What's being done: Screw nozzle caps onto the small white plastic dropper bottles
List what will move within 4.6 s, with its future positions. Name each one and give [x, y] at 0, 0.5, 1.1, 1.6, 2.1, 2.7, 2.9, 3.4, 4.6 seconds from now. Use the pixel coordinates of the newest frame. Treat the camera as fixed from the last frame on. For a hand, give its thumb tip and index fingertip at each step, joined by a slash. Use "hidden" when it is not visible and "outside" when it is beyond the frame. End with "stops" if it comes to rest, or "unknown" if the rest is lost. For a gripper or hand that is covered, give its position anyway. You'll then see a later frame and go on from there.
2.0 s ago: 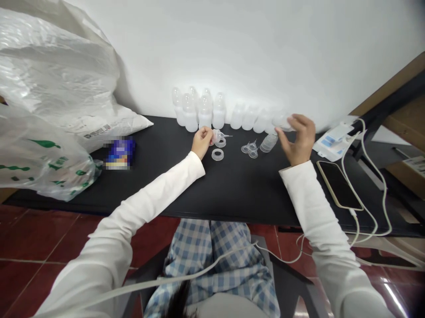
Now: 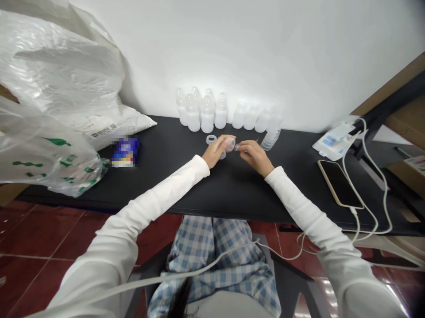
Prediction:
white plastic baby bottle: [182, 110] [182, 110] [182, 110] [182, 110] [206, 125] [237, 144] [234, 146] [223, 143] hidden
translucent screw ring: [229, 144] [210, 151] [204, 151] [199, 150] stops
clear dome cap: [180, 94] [180, 94] [180, 94] [180, 94] [211, 113] [260, 144] [261, 146] [249, 145] [261, 142]
translucent screw ring: [181, 101] [181, 101] [181, 101] hidden hidden [252, 144] [253, 146] [241, 144] [252, 139]
clear silicone nipple: hidden hidden hidden hidden hidden hidden hidden [247, 146] [258, 141]
left hand: [231, 140]/[233, 138] [212, 155]/[203, 149] [227, 151]/[228, 138] [199, 122]/[191, 108] unknown
right hand: [240, 150]/[235, 150] [239, 152]/[236, 149] [242, 148]/[239, 145] [243, 147]/[240, 144] [246, 146]/[242, 143] [262, 140]/[253, 142] [264, 138]/[260, 151] [245, 150]/[243, 146] [255, 143]/[253, 141]

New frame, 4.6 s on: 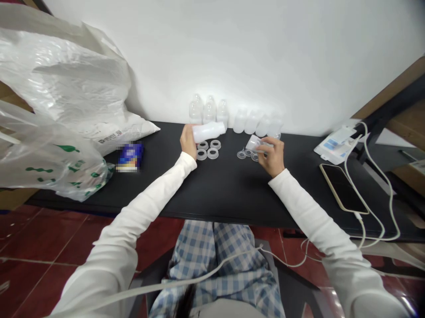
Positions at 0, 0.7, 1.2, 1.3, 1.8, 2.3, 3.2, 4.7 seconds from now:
clear dome cap: [262, 147] [277, 137] [275, 138] [272, 140] [257, 151] [251, 150] [251, 149] [247, 149]
translucent screw ring: [253, 144] [270, 134] [269, 136] [266, 138] [247, 148] [242, 149] [242, 145] [239, 147]
clear silicone nipple: [259, 146] [275, 137] [273, 138] [270, 140] [254, 150] [248, 150] [247, 148] [244, 148]
right hand: [256, 148]/[253, 145] [266, 141]/[279, 131] [265, 141]/[275, 131] [262, 142]/[271, 132] [247, 149]/[255, 150] [240, 154]/[245, 146] [243, 149]/[244, 145] [241, 155]/[237, 146]

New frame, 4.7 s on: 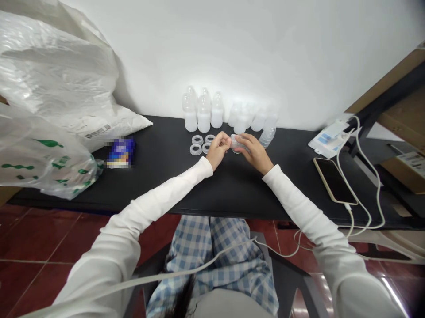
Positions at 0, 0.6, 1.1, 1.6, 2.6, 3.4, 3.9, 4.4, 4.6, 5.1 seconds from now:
clear dome cap: [242, 143] [275, 125] [279, 146] [270, 144] stops
translucent screw ring: [234, 141] [223, 140] [223, 136] [223, 138] [232, 148] [223, 144] [221, 147] hidden hidden hidden
clear silicone nipple: [239, 142] [229, 141] [229, 138] [229, 141] [239, 149] [260, 144] [259, 151] stops
left hand: [233, 138]/[227, 144] [222, 128]/[217, 141] [219, 132]/[218, 138] [223, 132]/[219, 140] [239, 151]/[238, 143] [230, 146]/[225, 144] [221, 147]/[224, 141] [218, 148]/[217, 142] [213, 148]/[212, 142] [216, 145]/[213, 130]
right hand: [236, 149]/[232, 140] [271, 134]/[268, 130] [272, 146]/[281, 144] [261, 145]/[275, 138] [236, 153]/[235, 148] [255, 144]/[252, 139] [259, 154]/[259, 148] [251, 132]/[249, 123] [229, 118]/[224, 99] [219, 104]/[221, 93]

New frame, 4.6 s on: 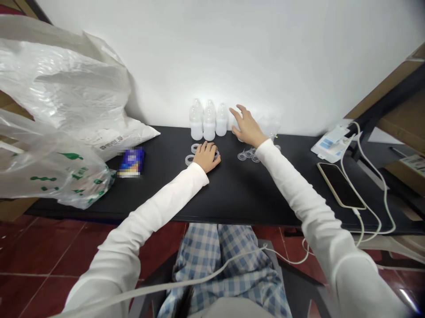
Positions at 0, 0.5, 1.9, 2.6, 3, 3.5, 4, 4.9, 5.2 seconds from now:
white plastic baby bottle: [222, 123] [224, 123] [221, 150] [214, 127] [238, 133] [250, 134] [257, 130] stops
clear dome cap: [222, 108] [230, 108] [247, 153] [269, 135] [287, 131] [287, 131] [285, 132] [256, 148] [247, 154]
translucent screw ring: hidden [228, 115] [238, 151] [262, 132] [282, 129] [283, 129] [282, 130] [247, 147] [237, 153]
clear silicone nipple: hidden hidden [245, 152] [267, 134] [286, 131] [285, 131] [284, 132] [253, 148] [243, 153]
left hand: [218, 155]/[217, 150] [221, 152]/[218, 138] [212, 144]/[213, 140] [205, 127]/[209, 126] [236, 146]/[231, 135] [245, 149]/[240, 138] [239, 144]/[234, 136] [246, 150]/[243, 150] [237, 144]/[232, 153]
right hand: [234, 126]/[228, 109] [224, 114]/[225, 104] [243, 152]/[239, 141] [264, 139]/[264, 134] [275, 133]/[287, 125] [275, 132]/[287, 126] [273, 133]/[285, 127] [246, 147]/[252, 145] [240, 150]/[250, 156]

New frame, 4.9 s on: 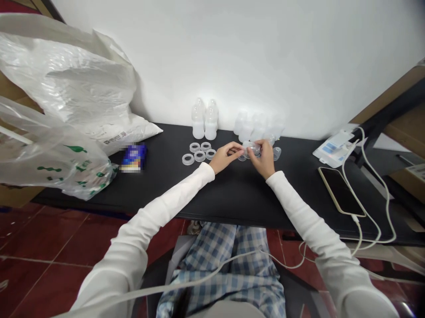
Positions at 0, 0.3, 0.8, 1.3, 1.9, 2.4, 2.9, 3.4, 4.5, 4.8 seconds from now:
clear dome cap: [256, 149] [247, 155] [242, 154] [244, 153] [242, 153] [259, 140] [279, 150] stops
translucent screw ring: [248, 148] [237, 153] [233, 152] [236, 151] [232, 150] [226, 149] [225, 144] [234, 150] [227, 148] [218, 146]
clear silicone nipple: [254, 149] [243, 154] [239, 153] [242, 152] [238, 152] [232, 151] [231, 146] [240, 150] [245, 155] [247, 159]
left hand: [246, 151]/[243, 151] [237, 144]/[232, 154] [233, 140]/[228, 152] [238, 143]/[231, 151] [231, 145]/[227, 151] [226, 138]/[220, 150] [221, 139]/[222, 144] [232, 146]/[230, 142] [227, 153]/[226, 150] [218, 151]/[218, 148]
right hand: [247, 148]/[253, 146] [240, 150]/[250, 157] [236, 158]/[234, 151] [239, 158]/[236, 146] [236, 156]/[234, 150] [257, 146]/[258, 136] [272, 149]/[281, 145] [243, 150]/[243, 144] [244, 158]/[241, 154] [248, 163]/[244, 159]

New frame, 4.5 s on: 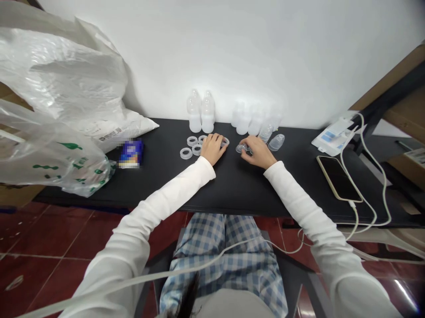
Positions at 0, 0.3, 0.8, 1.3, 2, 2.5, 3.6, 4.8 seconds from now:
white plastic baby bottle: [208, 119] [208, 119] [208, 119] [207, 120] [230, 131] [232, 143] [223, 122] [245, 123]
translucent screw ring: [224, 141] [216, 140] hidden hidden hidden hidden hidden hidden
clear dome cap with screw ring: [208, 104] [208, 104] [208, 104] [207, 105] [250, 126] [252, 143] [276, 127] [285, 125]
left hand: [225, 146]/[224, 144] [216, 145]/[216, 142] [212, 145]/[213, 140] [210, 150]/[212, 141] [227, 140]/[221, 129] unknown
right hand: [242, 150]/[239, 147] [246, 155]/[243, 152] [244, 145]/[241, 141] [204, 113]/[201, 102] [248, 118]/[247, 118] [251, 131]/[250, 140] [267, 129]/[273, 124] [273, 126]/[287, 118]

